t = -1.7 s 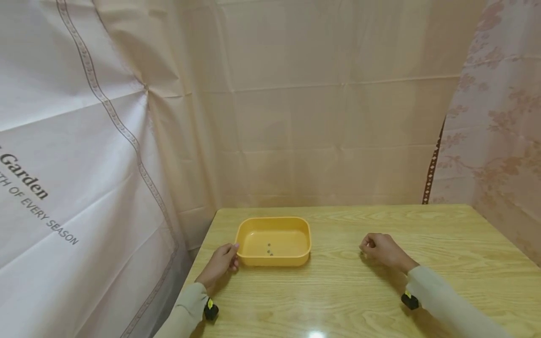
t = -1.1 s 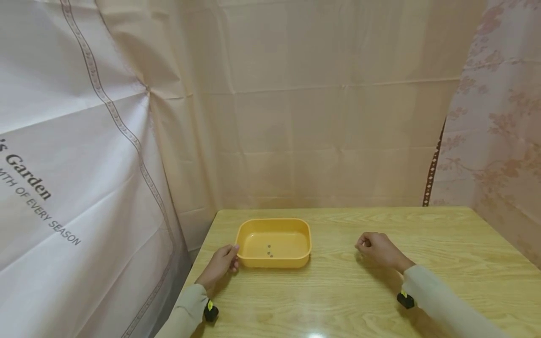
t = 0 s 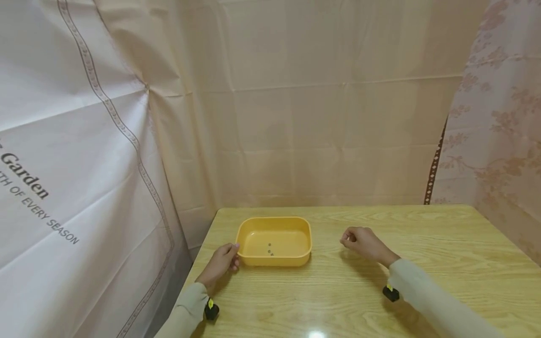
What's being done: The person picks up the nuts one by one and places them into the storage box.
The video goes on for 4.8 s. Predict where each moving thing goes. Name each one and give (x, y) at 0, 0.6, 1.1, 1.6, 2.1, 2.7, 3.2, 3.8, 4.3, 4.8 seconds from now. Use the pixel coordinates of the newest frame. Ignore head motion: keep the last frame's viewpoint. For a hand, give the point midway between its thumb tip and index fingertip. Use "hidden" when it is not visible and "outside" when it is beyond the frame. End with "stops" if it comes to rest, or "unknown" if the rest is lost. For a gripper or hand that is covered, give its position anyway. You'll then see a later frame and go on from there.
small metal nut: (341, 241) (335, 240) (328, 240) (321, 240) (313, 240) (306, 241) (304, 242) (306, 244) (307, 243) hidden
right hand: (343, 241) (336, 241) (330, 240) (322, 239) (315, 240) (308, 242) stops

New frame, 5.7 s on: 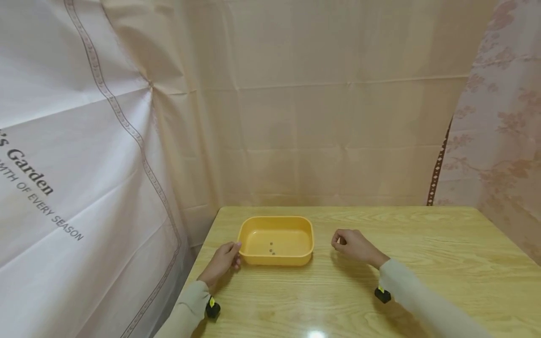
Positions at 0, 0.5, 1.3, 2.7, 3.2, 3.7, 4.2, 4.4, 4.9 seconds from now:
right hand: (334, 244) (350, 249) (370, 261) (367, 258) (368, 259) (368, 258) (368, 257) (367, 256) (363, 252)

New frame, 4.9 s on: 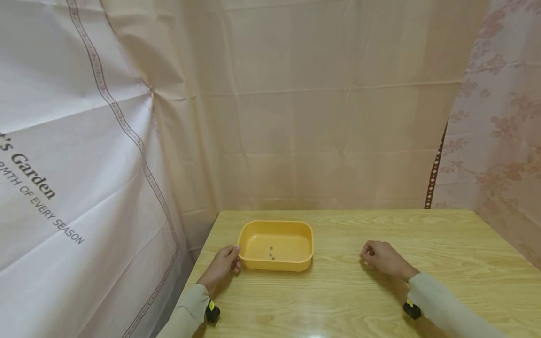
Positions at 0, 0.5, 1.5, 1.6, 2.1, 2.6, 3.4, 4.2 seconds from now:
small metal nut: (361, 255) (353, 253) (342, 249) (340, 248) (334, 246) (331, 246) (323, 246) (315, 245)
right hand: (362, 255) (354, 252) (343, 249) (341, 249) (337, 246) (333, 246) (325, 246) (316, 245)

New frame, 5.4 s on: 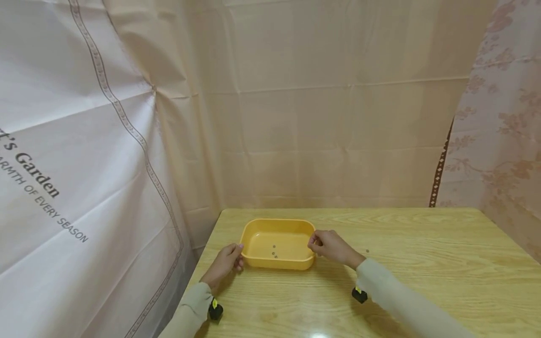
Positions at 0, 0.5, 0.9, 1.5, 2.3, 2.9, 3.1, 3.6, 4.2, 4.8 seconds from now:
right hand: (310, 246) (312, 247) (313, 247) (313, 247) (327, 243) (349, 246) (354, 247) (359, 251) (366, 249) (371, 248)

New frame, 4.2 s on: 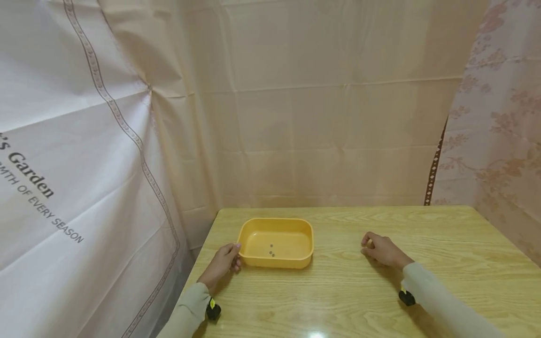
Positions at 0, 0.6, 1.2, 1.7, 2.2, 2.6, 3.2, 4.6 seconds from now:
small metal nut: (364, 249) (364, 249) (364, 249) (366, 251) (373, 237) (378, 232) (376, 238) (346, 234)
right hand: (362, 248) (367, 247) (364, 250) (368, 253) (374, 239) (380, 232) (377, 238) (347, 234)

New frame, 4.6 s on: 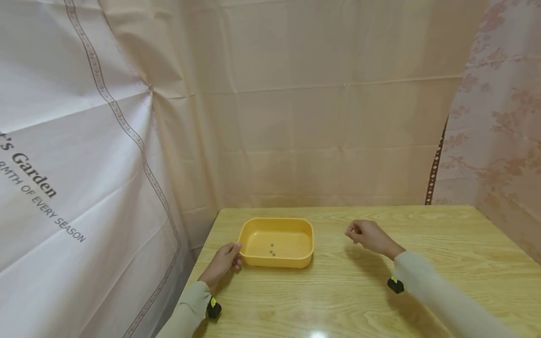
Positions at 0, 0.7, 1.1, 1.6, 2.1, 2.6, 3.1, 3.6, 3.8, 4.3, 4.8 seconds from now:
small metal nut: (346, 234) (333, 231) (326, 232) (317, 233) (311, 234) (302, 237) (299, 239) (302, 240) (303, 240) (307, 241) hidden
right hand: (347, 234) (334, 232) (327, 232) (320, 233) (312, 235) (304, 237) (301, 239) (304, 240) stops

